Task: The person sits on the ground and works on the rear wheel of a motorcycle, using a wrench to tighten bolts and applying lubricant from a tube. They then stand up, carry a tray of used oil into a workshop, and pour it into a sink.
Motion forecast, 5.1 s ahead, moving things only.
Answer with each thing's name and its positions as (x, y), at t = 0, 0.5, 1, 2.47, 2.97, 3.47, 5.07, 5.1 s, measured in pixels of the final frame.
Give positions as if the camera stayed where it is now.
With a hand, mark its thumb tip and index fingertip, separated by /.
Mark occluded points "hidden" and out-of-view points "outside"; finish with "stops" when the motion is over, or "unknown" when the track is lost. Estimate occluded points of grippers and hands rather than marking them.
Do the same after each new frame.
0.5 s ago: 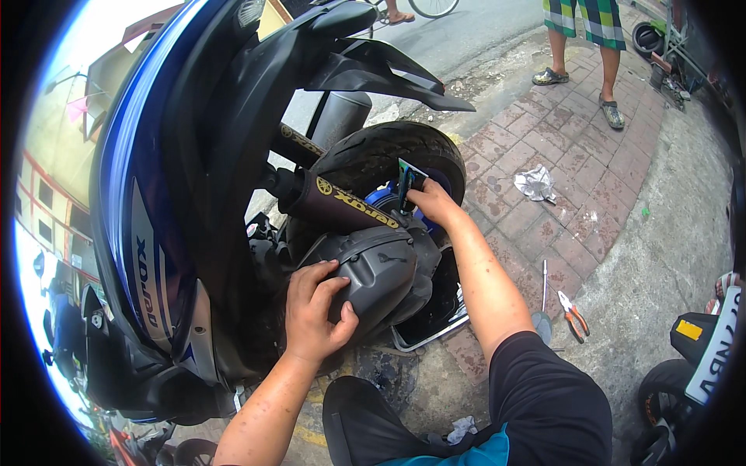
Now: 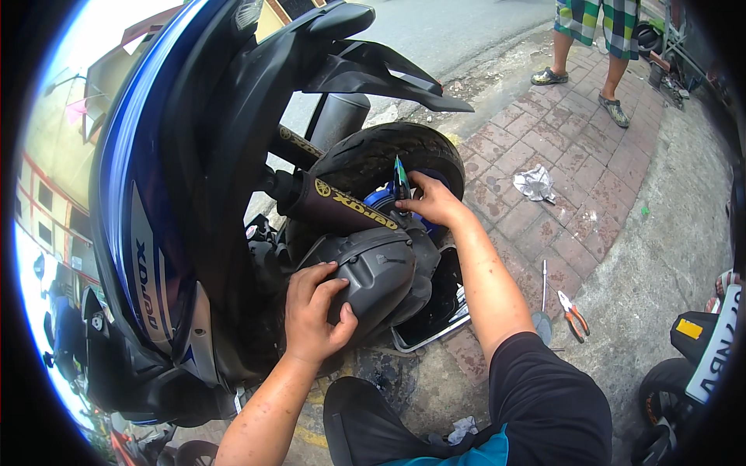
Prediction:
right hand: (400, 206)/(406, 182) (400, 202)/(414, 175) (408, 197)/(417, 169) (409, 191)/(412, 172) (402, 201)/(411, 169) (398, 198)/(409, 179) stops

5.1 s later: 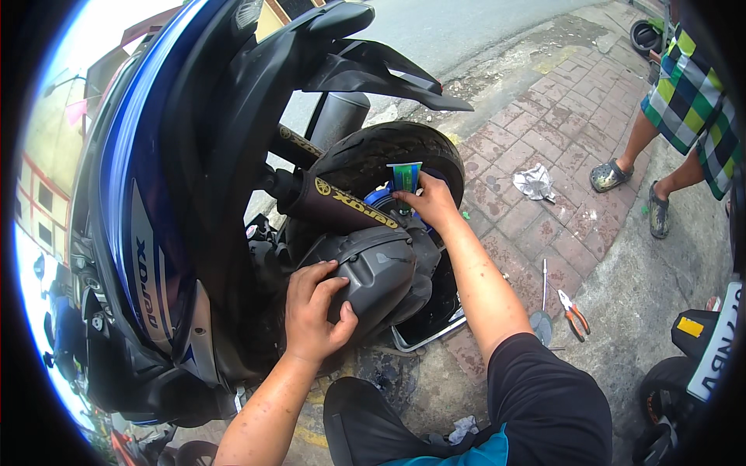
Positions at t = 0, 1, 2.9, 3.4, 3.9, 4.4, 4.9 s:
blue-green gear oil tube: (404, 179) (400, 181) (405, 177) (411, 176) (455, 183) (529, 256) (525, 252)
right hand: (393, 195)/(404, 181) (397, 196)/(403, 178) (398, 197)/(407, 180) (405, 188)/(414, 179) (454, 178)/(454, 178) (526, 243)/(533, 255) (515, 276)/(508, 268)

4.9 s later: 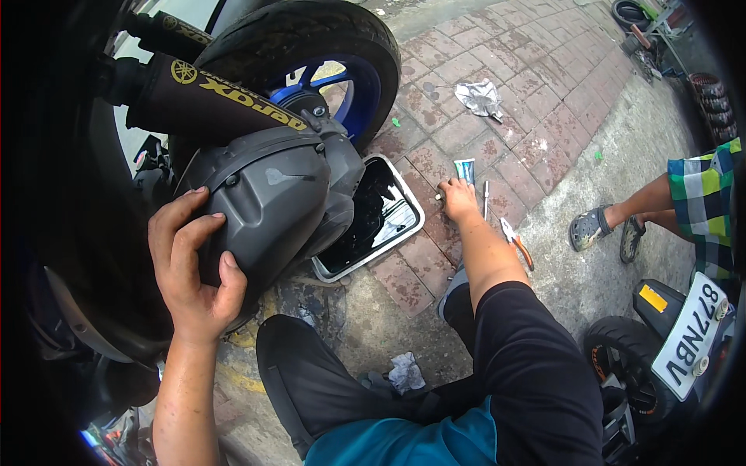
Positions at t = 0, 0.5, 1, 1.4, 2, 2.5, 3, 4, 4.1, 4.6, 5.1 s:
small oil filler cap: (439, 196) (437, 163) (333, 104) hidden hidden hidden hidden hidden hidden hidden hidden
right hand: (451, 197)/(442, 188) (432, 174)/(437, 165) (337, 111)/(330, 100) (324, 108)/(321, 109) (325, 107)/(325, 108) (308, 108)/(327, 106) (311, 111)/(323, 107) (315, 113)/(324, 107) (312, 110)/(323, 106) (314, 110)/(322, 112) (313, 109)/(325, 116)

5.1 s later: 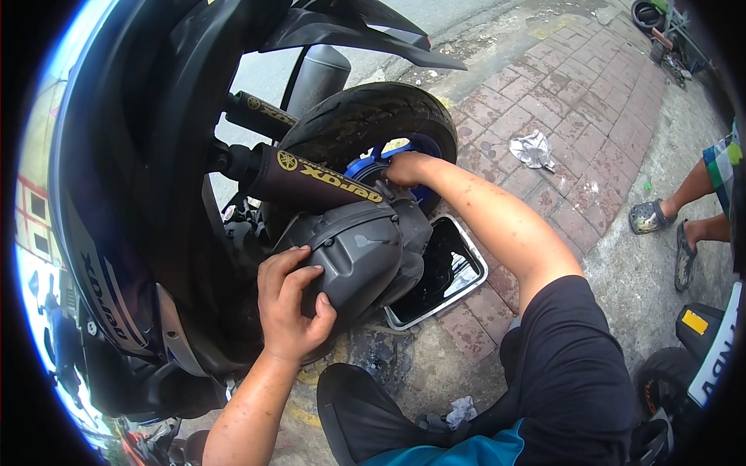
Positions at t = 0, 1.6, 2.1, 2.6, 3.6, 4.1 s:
right hand: (386, 177)/(396, 181) (388, 178)/(392, 176) (386, 177)/(398, 176) (390, 179)/(398, 184) (393, 179)/(392, 170) (556, 253)/(564, 251)

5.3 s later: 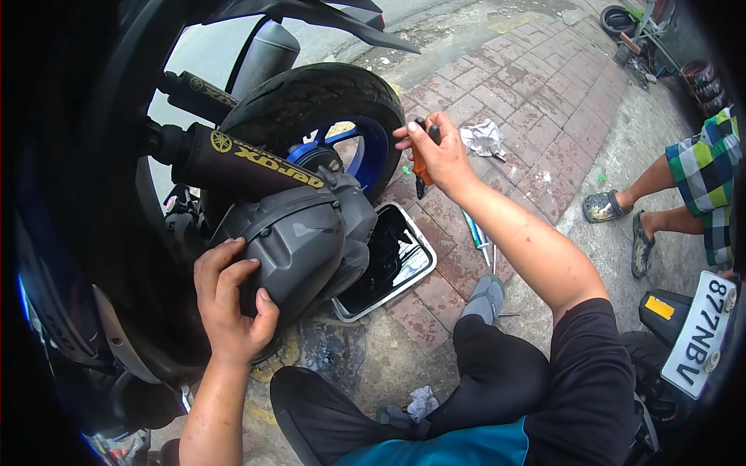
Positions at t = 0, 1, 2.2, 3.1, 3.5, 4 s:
orange-handled pliers: (422, 160) (338, 135) (325, 137) (437, 193) (390, 325) (357, 370)
left hand: (261, 293)/(249, 267) (264, 296)/(253, 273) (263, 296)/(254, 270) (274, 302)/(262, 276) (404, 343)/(384, 314) (367, 377)/(363, 358)
right hand: (410, 124)/(418, 130) (341, 146)/(319, 145) (321, 142)/(309, 126) (426, 189)/(404, 172) (414, 288)/(378, 278) (495, 268)/(509, 269)

